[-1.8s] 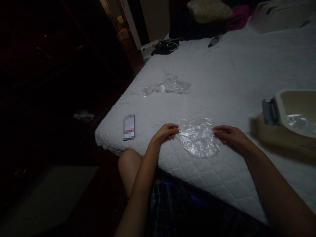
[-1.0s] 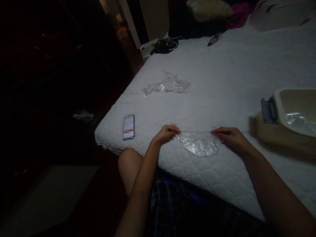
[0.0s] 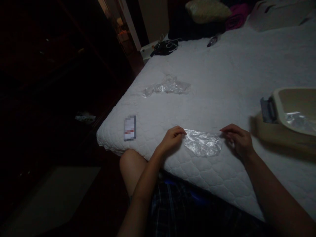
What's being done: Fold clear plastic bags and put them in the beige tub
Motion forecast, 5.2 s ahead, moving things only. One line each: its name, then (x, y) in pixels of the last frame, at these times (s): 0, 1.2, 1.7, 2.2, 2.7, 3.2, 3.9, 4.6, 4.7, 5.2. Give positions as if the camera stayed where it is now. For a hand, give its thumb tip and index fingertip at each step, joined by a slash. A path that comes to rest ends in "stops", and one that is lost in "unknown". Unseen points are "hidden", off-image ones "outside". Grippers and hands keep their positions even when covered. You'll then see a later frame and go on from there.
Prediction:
clear plastic bag: (202, 142) (200, 143) (198, 141) (198, 142) (198, 142) (197, 143) (194, 143) (194, 143) (194, 143) (197, 144)
left hand: (180, 135)/(186, 135) (184, 135)/(180, 138) (184, 137)/(178, 135) (184, 138)/(182, 135) (183, 140)/(181, 137) (180, 141)/(183, 139) (180, 142)/(185, 141) (184, 156)/(186, 143) (182, 155)/(184, 143) (189, 159)/(191, 145)
right hand: (226, 133)/(222, 132) (216, 137)/(220, 147) (213, 136)/(213, 138) (211, 140)/(212, 139) (212, 141)/(214, 140) (214, 143)/(212, 142) (198, 148)/(199, 134) (187, 161)/(190, 143) (189, 162)/(191, 144) (191, 161)/(192, 145)

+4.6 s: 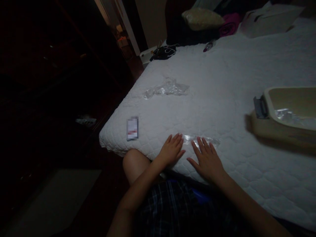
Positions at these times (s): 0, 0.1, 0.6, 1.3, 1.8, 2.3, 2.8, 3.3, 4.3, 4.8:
clear plastic bag: (195, 140) (195, 140) (197, 141) (199, 140) (199, 138) (198, 142) (198, 142) (198, 135) stops
left hand: (186, 153)/(187, 140) (183, 152)/(185, 141) (190, 156)/(192, 142) (192, 155)/(192, 142) (192, 156)/(190, 140) (187, 155)/(192, 149) (192, 144)/(195, 141) (193, 140)/(194, 141) stops
right hand: (189, 158)/(191, 141) (191, 158)/(192, 141) (193, 157)/(193, 142) (226, 138)/(220, 136) (203, 151)/(200, 143) (209, 143)/(206, 133) (205, 148)/(200, 143) (202, 145)/(201, 141) (203, 141)/(203, 141) (202, 138)/(204, 138)

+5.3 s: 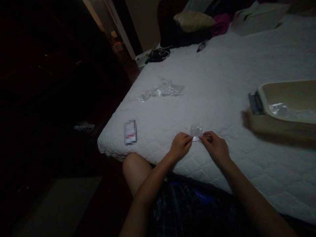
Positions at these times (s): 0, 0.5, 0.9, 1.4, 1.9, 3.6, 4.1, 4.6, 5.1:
clear plastic bag: (197, 133) (196, 132) (195, 133) (196, 139) (200, 141) outside outside outside outside
left hand: (192, 141)/(194, 139) (192, 142)/(193, 140) (192, 143)/(193, 139) (194, 144)/(195, 142) (199, 142)/(195, 143) (198, 133)/(195, 138) (198, 134)/(195, 137) (197, 134)/(195, 137) (189, 131)/(189, 135)
right hand: (201, 137)/(203, 135) (201, 137)/(203, 133) (202, 142)/(200, 135) (201, 144)/(201, 142) (207, 137)/(205, 134) outside outside outside (213, 121)/(207, 116)

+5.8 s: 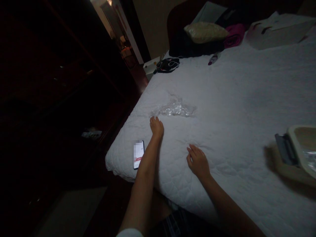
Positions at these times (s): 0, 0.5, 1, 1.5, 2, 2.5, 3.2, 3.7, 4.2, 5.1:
clear plastic bag: (157, 113) (165, 122) (185, 150) (196, 171) (198, 176) (189, 177) (188, 171) (190, 163) (192, 184) (195, 170)
left hand: (158, 122)/(157, 117) (165, 133)/(166, 133) (174, 163)/(172, 166) (191, 174)/(186, 170) (188, 169)/(190, 173) (170, 161)/(171, 162) (161, 160)/(159, 158) (202, 189)/(202, 177) (198, 207)/(201, 209) (178, 160)/(182, 159)
right hand: (189, 155)/(185, 149) (189, 154)/(186, 149) (190, 158)/(188, 153) (202, 175)/(194, 164) (199, 167)/(200, 165) (202, 169)/(204, 164) (212, 160)/(215, 158) (224, 162)/(220, 158) (229, 163)/(219, 159) (231, 159)/(212, 156)

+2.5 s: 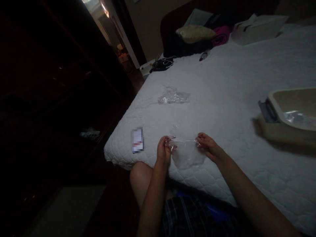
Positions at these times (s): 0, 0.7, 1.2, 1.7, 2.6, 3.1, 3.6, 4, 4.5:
clear plastic bag: (187, 151) (185, 147) (187, 141) (188, 151) (192, 146) (194, 148) (198, 145) (204, 143) (207, 146)
left hand: (167, 137)/(169, 139) (159, 137)/(157, 137) (199, 160)/(198, 150) (194, 166)/(197, 169) (175, 136)/(178, 136) (176, 136)/(179, 135) (186, 147)/(186, 137) (190, 152)/(188, 141) (184, 148)/(185, 142)
right hand: (197, 140)/(199, 137) (206, 133)/(209, 131) (217, 132)/(214, 131) (221, 131)/(212, 131) (223, 127)/(205, 129) (197, 133)/(194, 121) (200, 140)/(198, 129) (211, 135)/(208, 126) (227, 121)/(227, 119)

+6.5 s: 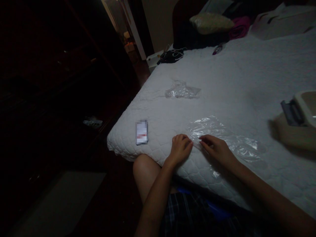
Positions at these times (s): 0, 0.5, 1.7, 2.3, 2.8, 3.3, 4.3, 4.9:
clear plastic bag: (217, 137) (218, 136) (217, 141) (220, 140) (221, 140) (221, 141) (222, 141) (221, 137)
left hand: (193, 143)/(193, 143) (195, 141)/(191, 142) (199, 147)/(200, 145) (203, 153)/(204, 147) (202, 153)/(204, 147) (202, 153)/(205, 147) stops
right hand: (201, 142)/(199, 141) (201, 139)/(198, 140) (212, 140)/(207, 138) (218, 164)/(207, 159) (219, 163)/(207, 155) (216, 170)/(207, 162) (215, 156)/(212, 159) (216, 144)/(213, 144)

